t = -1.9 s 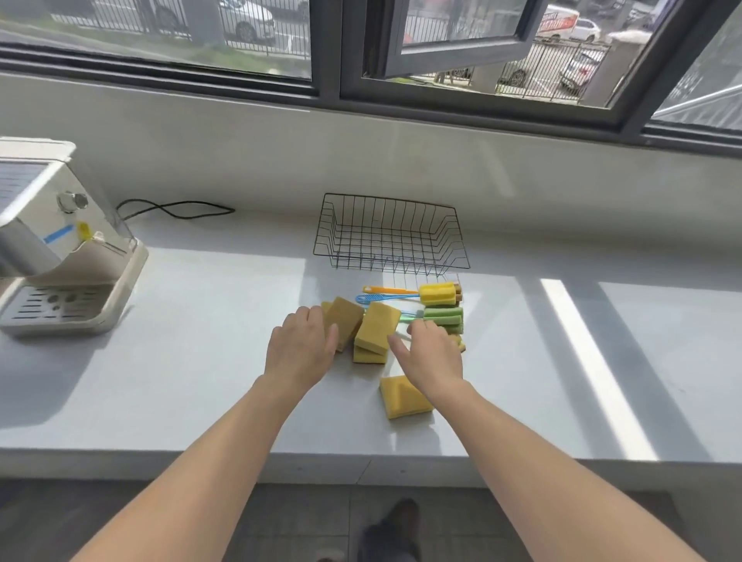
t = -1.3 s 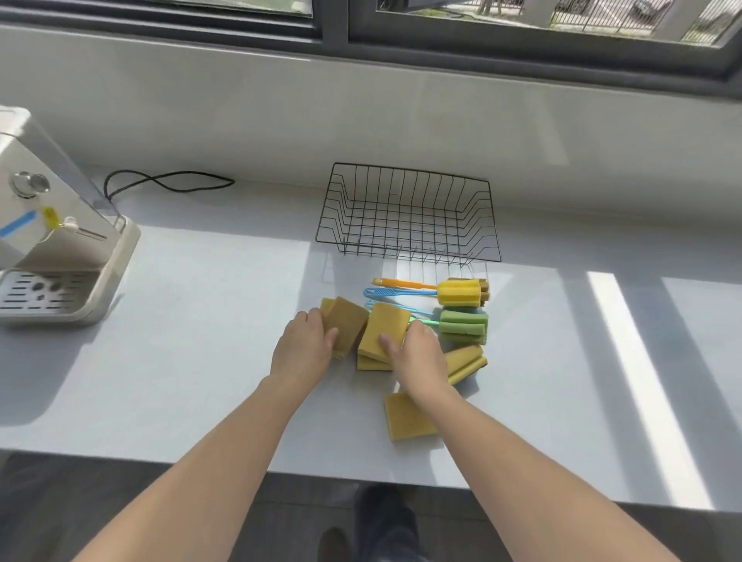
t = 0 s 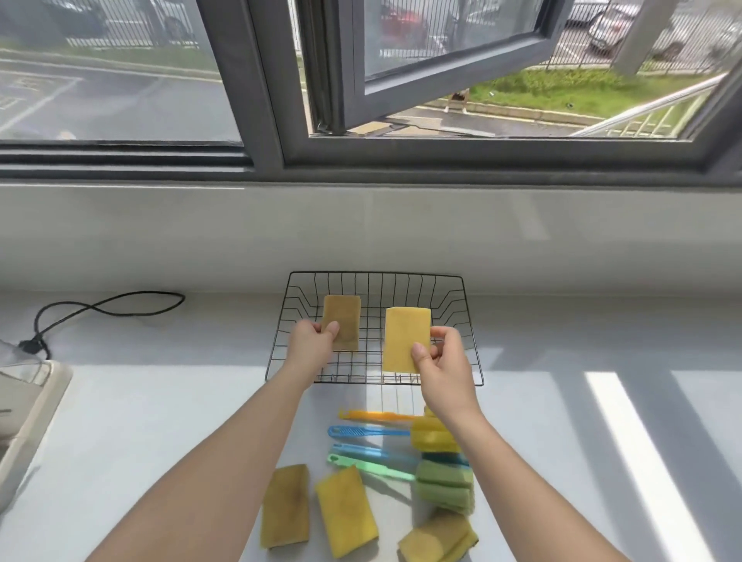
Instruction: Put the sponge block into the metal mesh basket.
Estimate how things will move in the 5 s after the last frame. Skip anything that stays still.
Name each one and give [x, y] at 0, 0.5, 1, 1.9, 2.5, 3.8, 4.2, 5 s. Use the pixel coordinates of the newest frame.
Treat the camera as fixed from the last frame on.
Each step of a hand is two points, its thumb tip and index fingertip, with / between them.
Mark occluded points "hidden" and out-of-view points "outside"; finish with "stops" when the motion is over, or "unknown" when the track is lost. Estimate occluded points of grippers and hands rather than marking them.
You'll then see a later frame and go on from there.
dark brown sponge block: [342, 321] [340, 314] [320, 314] stops
yellow sponge block: [407, 338] [387, 318] [368, 317] [349, 309] stops
brownish sponge block: [286, 505] [286, 505] [286, 505] [286, 505] [285, 501] [332, 383] [395, 314] [385, 313]
bright yellow sponge block: [347, 511] [347, 511] [347, 511] [347, 511] [349, 502] [414, 412] [453, 351] [419, 317]
left hand: [334, 321]/[329, 331] [334, 315]/[325, 321] [309, 349]/[284, 324] [299, 362]/[269, 337] [288, 511]/[258, 485] [322, 382]/[314, 377] [390, 309]/[380, 308] [373, 321]/[378, 297]
right hand: [418, 345]/[424, 334] [394, 316]/[403, 310] [374, 314]/[382, 309] [365, 313]/[375, 313] [351, 494]/[368, 482] [417, 409]/[426, 412] [462, 343]/[467, 346] [431, 323]/[435, 317]

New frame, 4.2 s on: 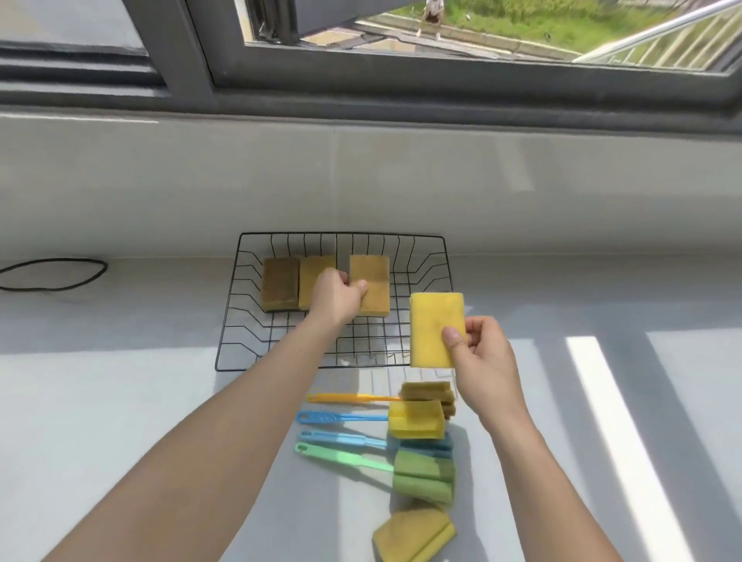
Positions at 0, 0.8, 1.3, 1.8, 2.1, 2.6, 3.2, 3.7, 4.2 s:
brownish sponge block: [370, 285] [357, 282] stops
bright yellow sponge block: [437, 329] [395, 283] stops
golden yellow sponge block: outside outside outside outside outside outside outside outside [346, 525]
stained yellow sponge block: [414, 536] [414, 536] [414, 536] [414, 536] [414, 536] [414, 536] [415, 549] [433, 538] outside
left hand: [364, 280]/[351, 277] [343, 291]/[349, 262] [356, 289]/[345, 263] [355, 288]/[344, 261] [343, 307]/[326, 270] [359, 535]/[343, 502] outside outside [331, 514]/[321, 524]
right hand: [449, 324]/[455, 328] [409, 293]/[414, 285] [382, 303]/[399, 278] [378, 299]/[399, 277] [385, 315]/[408, 288] [437, 513]/[460, 489] [410, 531]/[447, 541] [431, 544]/[457, 539] outside/[525, 555]

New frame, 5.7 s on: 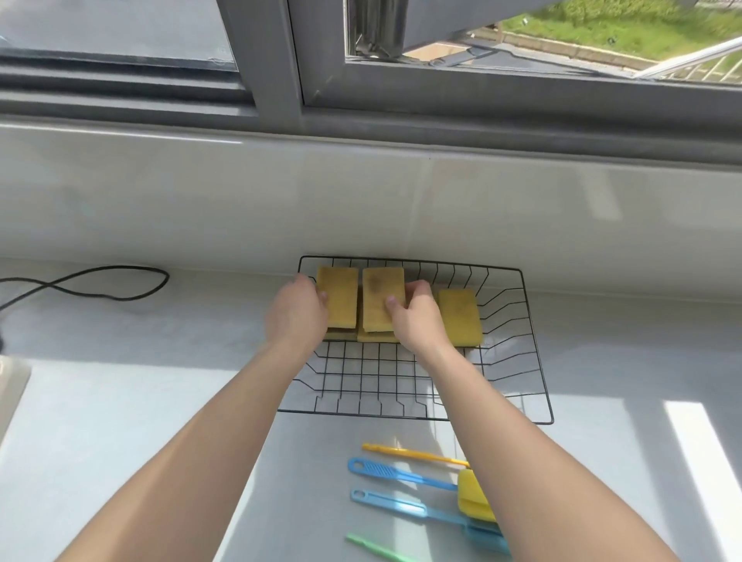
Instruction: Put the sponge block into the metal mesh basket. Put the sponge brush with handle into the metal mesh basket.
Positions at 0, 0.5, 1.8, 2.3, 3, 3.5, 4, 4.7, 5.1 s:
yellow sponge brush with blue handle: [446, 486] [446, 486] [465, 487] [452, 485] [392, 495] [375, 485] [381, 429] [440, 385] [450, 383]
teal sponge brush with light blue handle: [446, 517] [446, 517] [446, 517] [446, 517] [464, 520] [469, 405] [444, 357] stops
left hand: [316, 290]/[309, 296] [324, 298]/[317, 285] [489, 533]/[480, 475] [484, 520]/[488, 474] [412, 515]/[423, 474] [421, 494]/[438, 448] [422, 431]/[435, 389] [482, 388]/[488, 364] [495, 391]/[492, 360]
right hand: [392, 294]/[407, 285] [386, 295]/[399, 289] outside outside/[534, 543] [506, 546]/[507, 520] [521, 430]/[527, 411] [479, 368]/[483, 354] [488, 361]/[491, 349] [490, 358]/[491, 349]

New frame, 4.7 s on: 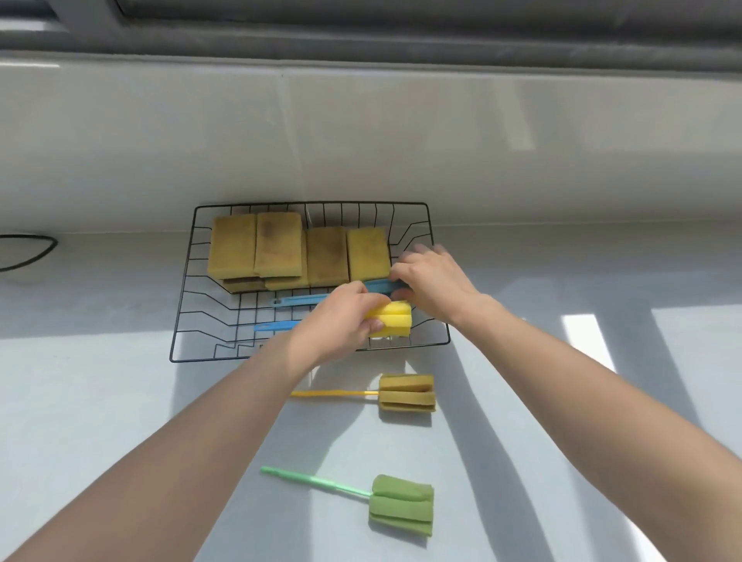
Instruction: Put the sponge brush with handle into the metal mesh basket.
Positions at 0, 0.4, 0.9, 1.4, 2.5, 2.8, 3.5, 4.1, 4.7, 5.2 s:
yellow sponge brush with blue handle: [348, 322] [360, 320] [362, 319] [361, 321] [360, 341] stops
green sponge brush with green handle: [359, 492] [359, 492] [359, 492] [359, 492] [362, 495] [357, 488] [319, 452] [332, 350] [353, 323] [366, 326]
brown sponge brush with orange handle: [368, 393] [368, 393] [368, 393] [368, 393] [368, 393] [369, 398] [386, 394] [360, 295] stops
left hand: [382, 319]/[390, 297] [397, 321]/[398, 293] [387, 314]/[376, 279] [385, 322]/[375, 282] [398, 536]/[396, 483] [393, 511]/[390, 477] [346, 457]/[354, 447] [356, 349]/[360, 334] [386, 322]/[393, 298] [397, 318]/[398, 296]
right hand: [393, 295]/[397, 283] [395, 291]/[398, 283] [399, 323]/[398, 280] [399, 324]/[401, 284] [431, 441]/[441, 411] [418, 426]/[425, 394] [409, 399]/[413, 391] [403, 296]/[406, 284] [400, 289]/[402, 276] [404, 300]/[403, 285]

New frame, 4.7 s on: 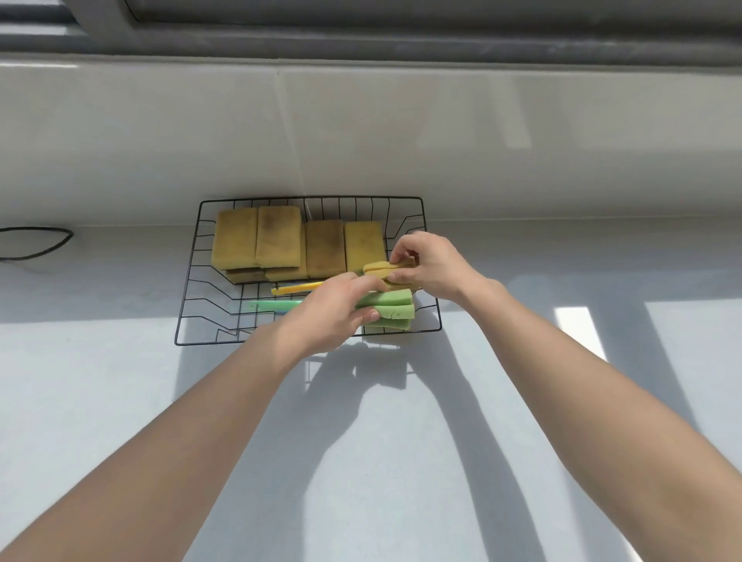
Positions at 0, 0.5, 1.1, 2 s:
green sponge brush with green handle: [347, 308] [360, 313] stops
left hand: [378, 307]/[384, 286] [389, 305]/[391, 284] [390, 305]/[384, 273] [386, 308]/[370, 258]
right hand: [392, 277]/[395, 265] [395, 287]/[395, 274] [404, 306]/[398, 280] [404, 306]/[403, 264]

